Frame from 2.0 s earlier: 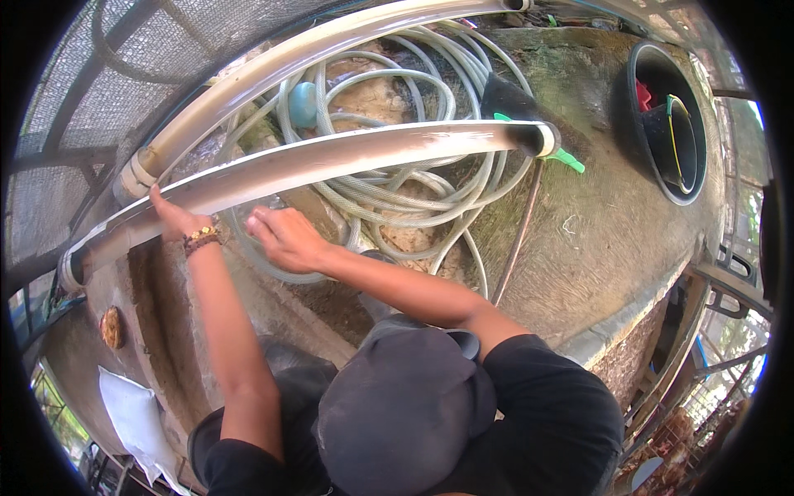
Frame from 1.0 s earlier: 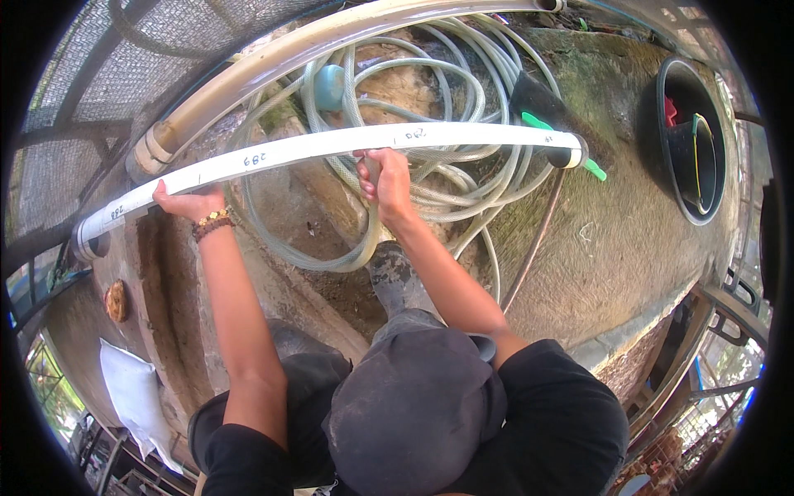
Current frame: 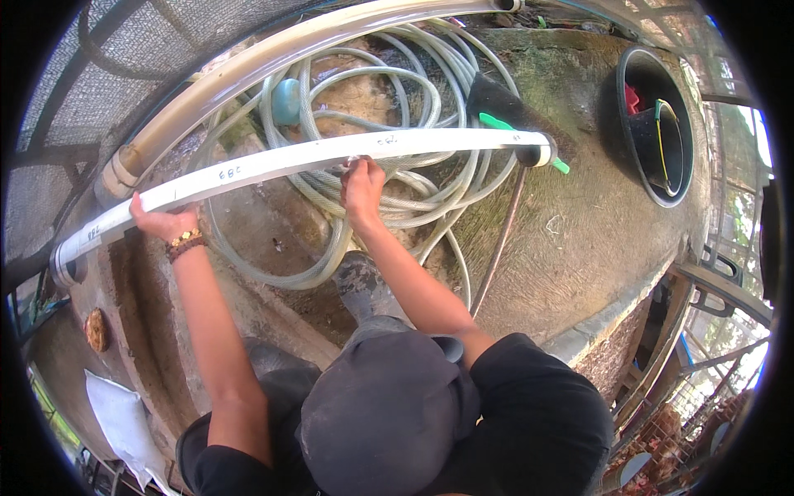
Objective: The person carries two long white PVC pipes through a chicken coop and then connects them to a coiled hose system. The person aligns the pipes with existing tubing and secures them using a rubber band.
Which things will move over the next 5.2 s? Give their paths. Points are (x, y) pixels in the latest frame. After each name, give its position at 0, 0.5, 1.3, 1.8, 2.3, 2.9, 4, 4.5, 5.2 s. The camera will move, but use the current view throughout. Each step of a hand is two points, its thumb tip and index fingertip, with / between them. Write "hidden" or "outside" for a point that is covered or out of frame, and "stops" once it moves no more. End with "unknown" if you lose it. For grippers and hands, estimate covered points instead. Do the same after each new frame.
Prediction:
white PVC trough pipe with numbers: (310, 154) (295, 162) (318, 164) (373, 156) (413, 132) (467, 95) (503, 154) (445, 147) (443, 194)
coiled translucent hose: (391, 186) (380, 192) (374, 195) (380, 191) (391, 174) (391, 175) (392, 132) (345, 139) (359, 136)
left hand: (136, 193)/(149, 184) (131, 220)/(148, 194) (169, 204)/(189, 180) (188, 213)/(212, 189) (203, 193)/(235, 178) (213, 183)/(249, 135) (414, 169)/(436, 153) (420, 137)/(442, 134) (319, 105)/(327, 102)
right hand: (362, 155)/(348, 164) (306, 163)/(301, 169) (275, 185)/(272, 187) (296, 201)/(295, 187) (295, 232)/(292, 232) (286, 230)/(286, 225) (284, 233)/(285, 210) (270, 241)/(280, 256) (259, 226)/(254, 224)

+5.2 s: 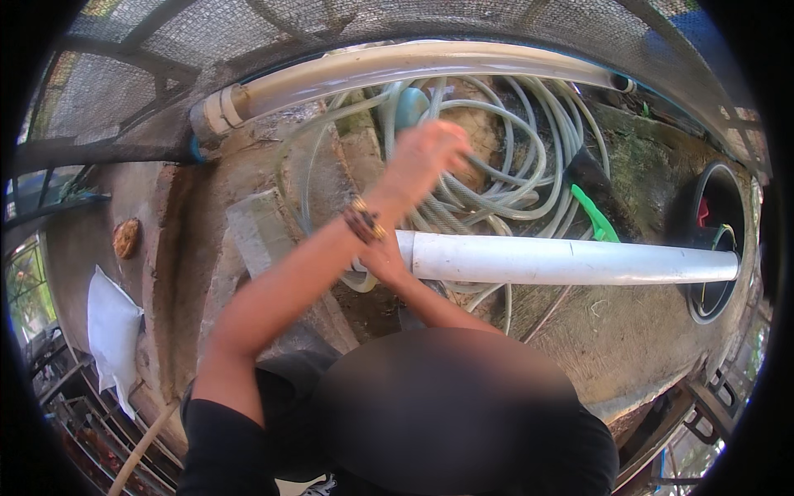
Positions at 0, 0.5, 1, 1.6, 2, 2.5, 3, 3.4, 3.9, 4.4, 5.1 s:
white PVC trough pipe with numbers: (546, 260) (513, 269) stops
coiled translucent hose: (478, 174) (324, 266) (314, 200) (305, 203) (268, 191) (321, 206) (347, 173) (351, 172) (354, 174) (354, 182) (443, 165)
left hand: (464, 137)/(466, 135) (329, 307)/(328, 293) (312, 233)/(318, 260) (285, 67)/(292, 82) (285, 69)/(310, 77) (280, 125)/(279, 116) (285, 138)/(277, 116) (288, 141)/(279, 122) (258, 141)/(257, 119) (273, 141)/(263, 124) (295, 135)/(292, 111)
right hand: (356, 219)/(349, 214) (309, 196)/(309, 196) (315, 99)/(318, 87) (276, 107)/(275, 105) (266, 97)/(270, 94) (273, 114)/(276, 106) (258, 96)/(260, 96) (262, 100)/(261, 97) (276, 121)/(257, 106) (294, 125)/(290, 102) (427, 86)/(437, 73)

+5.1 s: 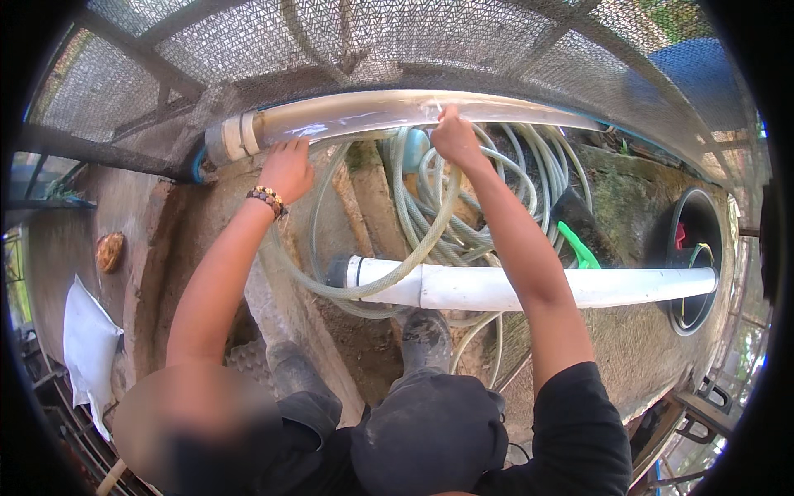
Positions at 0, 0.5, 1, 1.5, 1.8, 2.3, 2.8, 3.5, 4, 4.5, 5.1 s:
white PVC trough pipe with stained interior: (409, 108) (423, 122) (414, 124) (432, 124) (433, 123) (422, 127) stops
coiled translucent hose: (447, 205) (383, 237) (389, 243) (459, 243) (478, 252) (483, 259) (490, 267) (491, 265) (493, 266) (493, 261) (488, 260)
left hand: (307, 166)/(305, 141) (325, 182)/(319, 147) (334, 192)/(326, 151) (332, 199)/(327, 152) stops
right hand: (437, 129)/(445, 117) (332, 175)/(326, 145) (333, 182)/(327, 154) (458, 163)/(464, 155) (504, 174)/(508, 168) (533, 188)/(531, 185) (552, 208)/(554, 206) (557, 218)/(558, 216) (562, 221)/(560, 219) (554, 213)/(551, 213) (540, 202)/(539, 199)

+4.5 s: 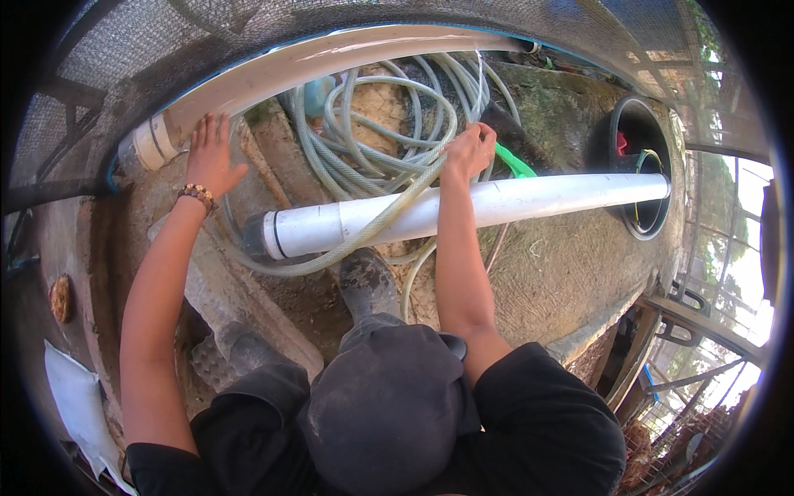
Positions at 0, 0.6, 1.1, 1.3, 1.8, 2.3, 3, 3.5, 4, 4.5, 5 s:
coiled translucent hose: (419, 186) (413, 186) (389, 186) (371, 189) (326, 203) (315, 201) (311, 206) (298, 207) (301, 201) (294, 207) (280, 208)
left hand: (236, 164)/(223, 111) (236, 163)/(225, 112) (237, 165)/(225, 112) (240, 164)/(225, 112) (237, 152)/(227, 112) (237, 128)/(231, 107) (205, 130)/(203, 134) (216, 131)/(228, 108) (258, 98)/(254, 96) (247, 109)/(247, 105) (236, 112)/(233, 105)
right hand: (475, 125)/(473, 125) (458, 115)/(457, 114) (411, 102)/(409, 103) (374, 96)/(372, 95) (265, 120)/(265, 117) (244, 129)/(244, 125) (242, 131)/(242, 125) (239, 129)/(241, 124) (294, 110)/(297, 107) (265, 122)/(264, 116) (243, 124)/(242, 116)

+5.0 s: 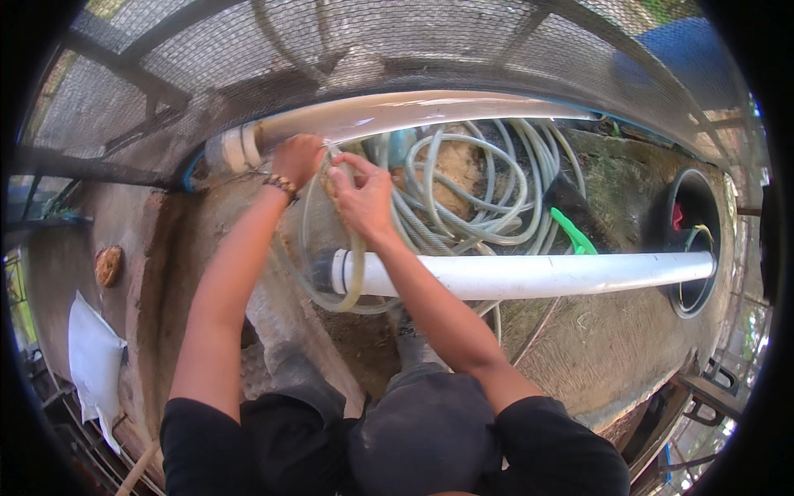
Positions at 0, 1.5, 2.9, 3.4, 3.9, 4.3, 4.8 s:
white PVC trough pipe with stained interior: (397, 110) (420, 103) (432, 125) (386, 146) (454, 161) (478, 173) (526, 182)
coiled translucent hose: (357, 254) (449, 215) (389, 230) (389, 232) (419, 272) (414, 285) (476, 290)
left hand: (323, 151)/(321, 144) (316, 140)/(298, 137) (325, 124)/(313, 129) (212, 184)/(194, 195) (217, 199)/(202, 208) (235, 199)/(224, 205) (305, 142)/(293, 148)
right hand: (333, 170)/(333, 162) (521, 156)/(524, 158) (411, 163)/(413, 159) (400, 159)/(385, 161) (424, 212)/(425, 193) (421, 230)/(425, 213) (500, 237)/(512, 217)

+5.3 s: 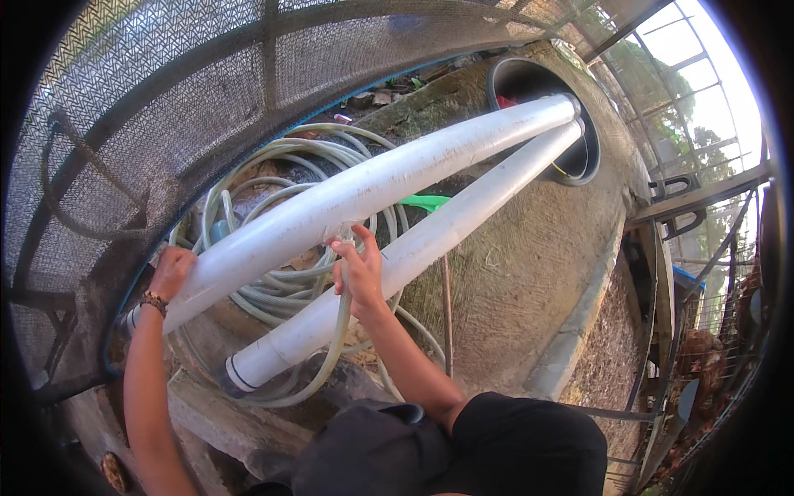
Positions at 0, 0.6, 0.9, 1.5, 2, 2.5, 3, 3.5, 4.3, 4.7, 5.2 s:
white PVC trough pipe with numbers: (422, 246) (422, 246) (422, 246) (422, 246) (422, 246) (422, 246) (422, 246) (422, 246) (422, 246) (386, 272) (353, 260)
white PVC trough pipe with stained interior: (347, 198) (303, 233) (271, 253) (230, 279) stops
coiled translucent hose: (344, 316) (340, 309) (300, 358) (252, 403) (275, 363) (310, 380) (324, 395) (325, 406) (277, 403) (265, 406) (243, 429)
left hand: (192, 256)/(186, 264) (225, 238)/(216, 250) (231, 253)/(224, 245) (208, 349)/(235, 351) (288, 387)/(286, 382) (309, 398)/(305, 390) (317, 408)/(314, 404) (316, 422)/(310, 415) (280, 419)/(271, 410) (271, 419)/(259, 415) (255, 437)/(247, 431)
right hand: (336, 245)/(350, 228) (321, 254)/(334, 240) (254, 304)/(263, 317) (210, 344)/(223, 371) (241, 285)/(246, 302) (198, 216)/(194, 201) (96, 119)/(98, 111) (105, 174)/(112, 163) (315, 273)/(320, 283) (409, 254)/(400, 249) (395, 221)/(390, 219)

